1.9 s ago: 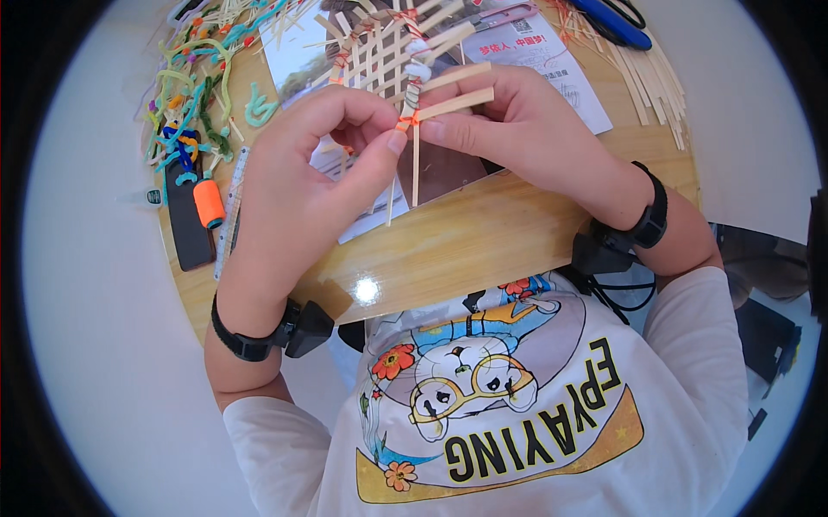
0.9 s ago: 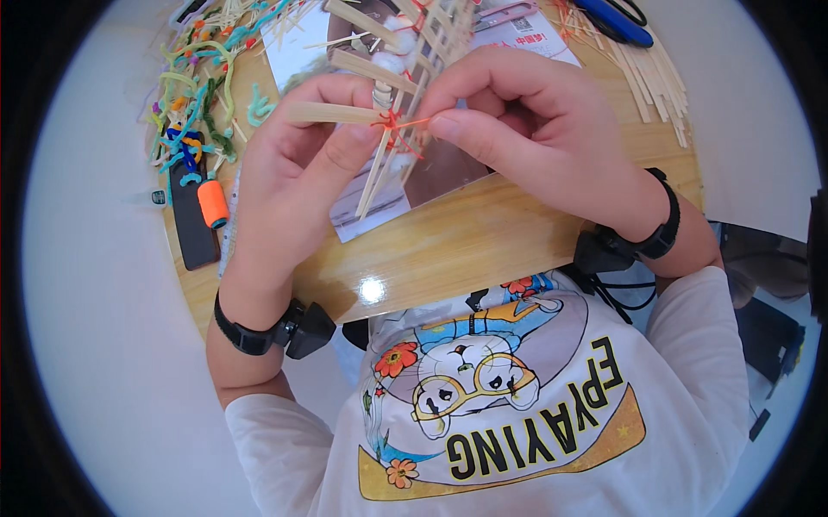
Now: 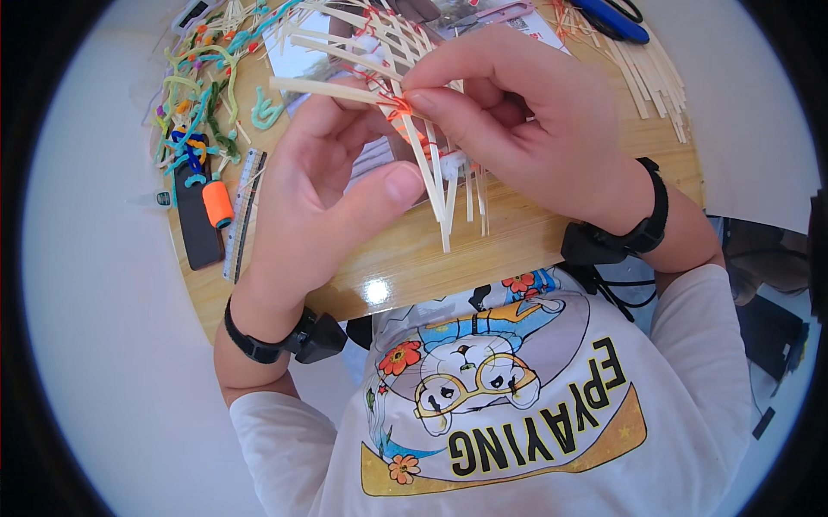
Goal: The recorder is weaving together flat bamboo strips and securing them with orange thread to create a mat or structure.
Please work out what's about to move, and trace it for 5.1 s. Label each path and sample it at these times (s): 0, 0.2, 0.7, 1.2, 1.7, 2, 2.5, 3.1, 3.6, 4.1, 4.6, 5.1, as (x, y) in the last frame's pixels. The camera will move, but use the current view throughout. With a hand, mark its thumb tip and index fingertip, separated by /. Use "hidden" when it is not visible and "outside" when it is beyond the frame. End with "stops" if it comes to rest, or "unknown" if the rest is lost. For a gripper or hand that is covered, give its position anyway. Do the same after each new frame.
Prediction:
woven bamboo strip mat: (408, 65) (404, 53) (381, 62) (376, 56) (384, 58) (411, 63) (406, 63) (425, 61) (343, 44) (386, 51) (393, 51) (370, 47)
length of orange thread: (402, 98) (403, 100) (391, 114) (407, 134) (442, 119) (437, 60) (443, 52) (450, 80) (436, 110) (484, 137) (480, 140) (475, 138)
left hand: (415, 168)/(402, 82) (435, 190)/(402, 96) (372, 146)/(359, 105) (392, 136)/(377, 127) (401, 147)/(387, 139) (391, 158)/(377, 147) (361, 135)/(367, 121) (390, 133)/(385, 122) (367, 108)/(355, 110) (384, 126)/(376, 123) (392, 129)/(381, 119) (375, 119)/(372, 111)
right hand: (430, 102)/(419, 86) (429, 103)/(412, 93) (417, 117)/(404, 102) (510, 156)/(441, 107) (499, 97)/(469, 76) (466, 51)/(453, 24) (473, 44)/(465, 46) (479, 72)/(473, 71) (446, 102)/(446, 111) (454, 30)/(462, 66) (457, 31)/(455, 66) (454, 36)/(435, 64)

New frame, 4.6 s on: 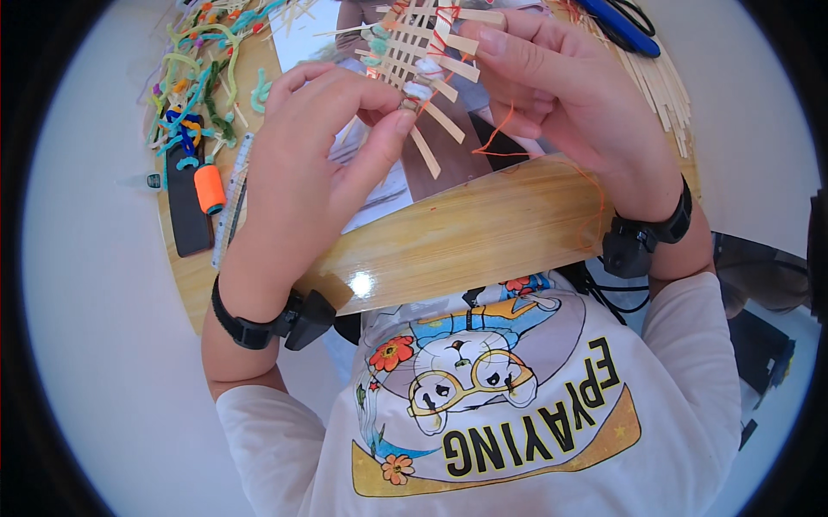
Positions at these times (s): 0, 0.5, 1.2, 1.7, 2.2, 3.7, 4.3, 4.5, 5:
woven bamboo strip mat: (409, 41) (386, 35) (344, 24) (354, 33) (351, 36) (385, 37) (408, 56) (408, 61) (418, 52)
length of orange thread: (492, 140) (486, 138) (422, 132) (443, 116) (425, 143) (448, 83) (470, 105) (468, 125) (515, 125)
left hand: (400, 121)/(390, 111) (382, 110)/(380, 102) (364, 101)/(356, 95) (373, 105)/(366, 103) (372, 107)/(361, 102) (408, 124)/(393, 104) (387, 124)/(389, 112) (388, 128)/(393, 117) (391, 123)/(386, 113)
right hand: (479, 28)/(472, 63) (474, 32)/(450, 59) (442, 143)/(443, 133) (464, 114)/(464, 104) (449, 164)/(449, 142) (475, 83)/(479, 77) (497, 88)/(508, 71) (508, 124)/(510, 111) (554, 127)/(552, 118)

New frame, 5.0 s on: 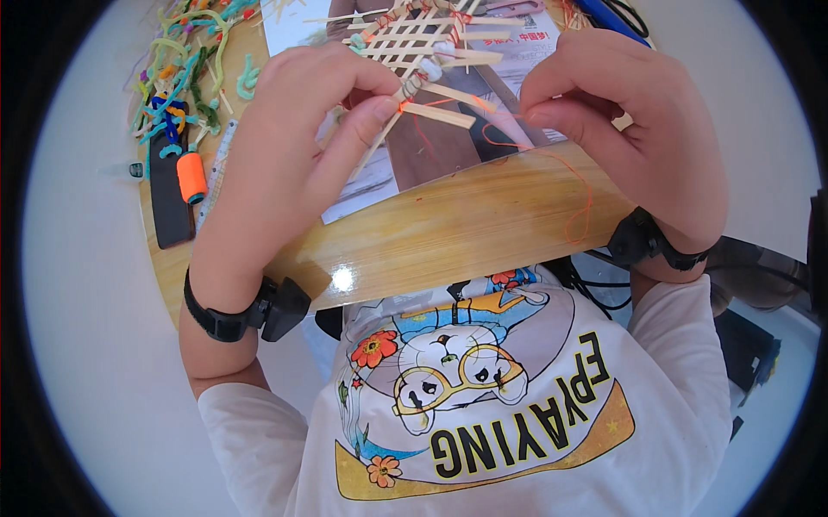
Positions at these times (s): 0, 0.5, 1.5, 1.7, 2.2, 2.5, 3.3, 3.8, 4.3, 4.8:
woven bamboo strip mat: (406, 41) (406, 40) (433, 83) (439, 95) (426, 106) (420, 109) stops
length of orange thread: (502, 114) (498, 78) (483, 90) (447, 88) (423, 107) (423, 113) (426, 121) (425, 117) (422, 119) (423, 111)
left hand: (377, 110)/(372, 100) (377, 107)/(368, 97) (403, 143)/(409, 130) (407, 154)/(413, 143) (408, 158)/(406, 149) (397, 150)/(396, 143) (333, 89)/(332, 84) (341, 82)/(336, 65) (357, 111)/(338, 99) (332, 74)/(322, 66)
right hand: (541, 117)/(540, 108) (524, 76)/(534, 68) (510, 75)/(516, 64) (471, 67)/(473, 56) (433, 78)/(430, 66) (433, 75)/(434, 64) (430, 87)/(434, 83) stops

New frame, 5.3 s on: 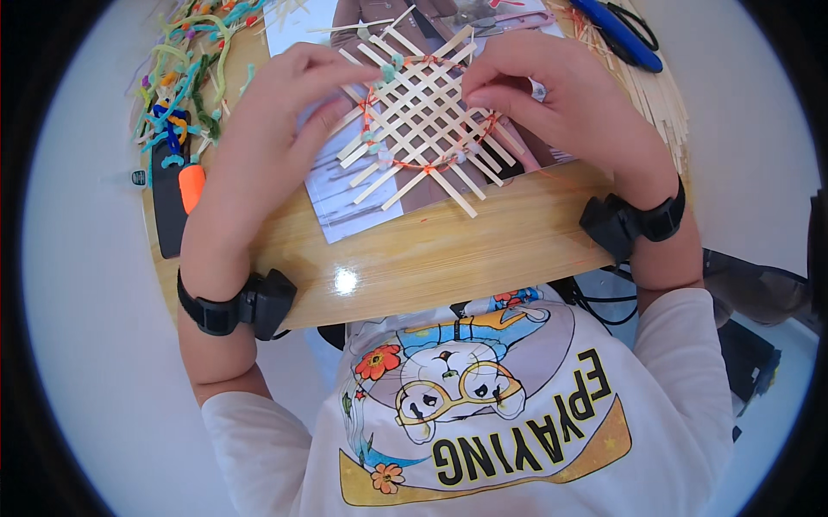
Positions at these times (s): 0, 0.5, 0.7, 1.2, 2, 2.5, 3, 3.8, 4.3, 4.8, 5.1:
woven bamboo strip mat: (424, 114) (373, 94) (368, 95) (383, 94) (388, 97) (388, 97) (386, 96) (394, 96) stops
length of orange thread: (458, 116) (456, 73) (456, 77) (456, 90) (438, 125) (434, 131) (433, 129) (445, 105) (432, 135) (449, 108) (452, 100)
left hand: (341, 102)/(354, 78) (339, 105)/(330, 85) (293, 73)/(274, 59) (307, 70)/(294, 47) (337, 150)/(333, 133) (345, 130)/(337, 69) (340, 128)/(338, 65) (343, 123)/(348, 108) (301, 73)/(303, 51) (306, 71)/(301, 58) (302, 82)/(294, 56)
right hand: (480, 92)/(475, 82) (480, 64)/(477, 50) (479, 74)/(471, 59) (473, 81)/(468, 66) (456, 126)/(450, 121) (451, 131)/(448, 120) (452, 129)/(448, 118) (458, 92)/(453, 79) (447, 132)/(441, 124) (458, 93)/(455, 80) (465, 81)/(460, 73)

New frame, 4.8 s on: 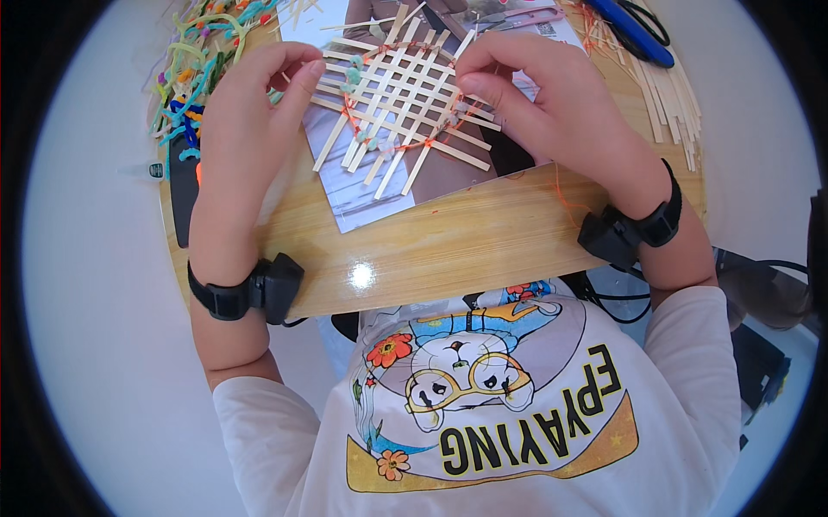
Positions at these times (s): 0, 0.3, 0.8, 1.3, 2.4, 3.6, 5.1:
woven bamboo strip mat: (408, 94) (403, 96) (403, 98) (425, 99) stops
length of orange thread: (458, 103) (461, 96) (458, 110) (449, 106) (474, 110) (516, 260) (602, 181)
left hand: (318, 69)/(313, 56) (315, 79)/(307, 54) (308, 73)/(313, 44) (426, 144)/(427, 73) (388, 106)/(394, 101) (513, 284)/(532, 188) (413, 158)/(422, 169)
right hand: (466, 88)/(463, 77) (473, 77)/(469, 69) (468, 86)/(465, 82) (460, 90)/(455, 81) (540, 46)/(520, 48) (525, 270)/(516, 258) (766, 234)/(756, 208)

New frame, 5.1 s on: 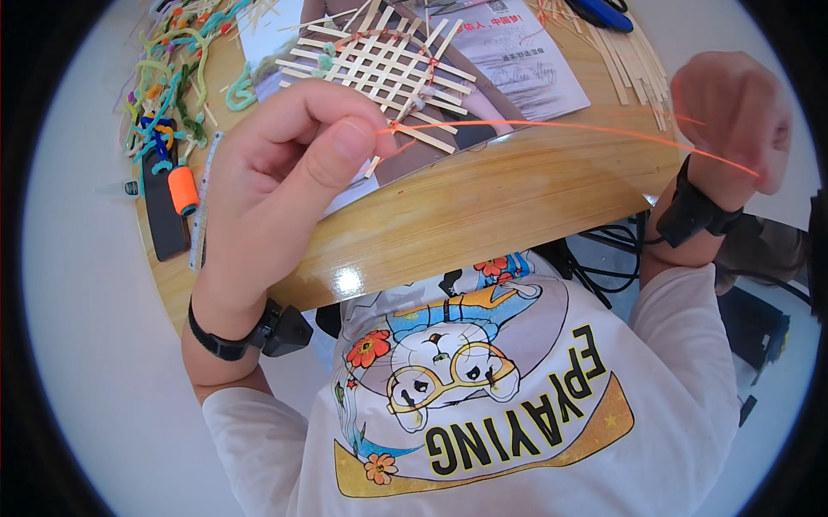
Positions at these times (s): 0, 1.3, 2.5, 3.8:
length of orange thread: (556, 125) (453, 30) (463, 49) (352, 150)
left hand: (357, 123)/(372, 140) (194, 155)/(265, 146) (254, 51)/(267, 74) (312, 54)/(310, 76)
right hand: (746, 169)/(731, 146) (705, 35)/(691, 42) outside (447, 2)/(443, 22)

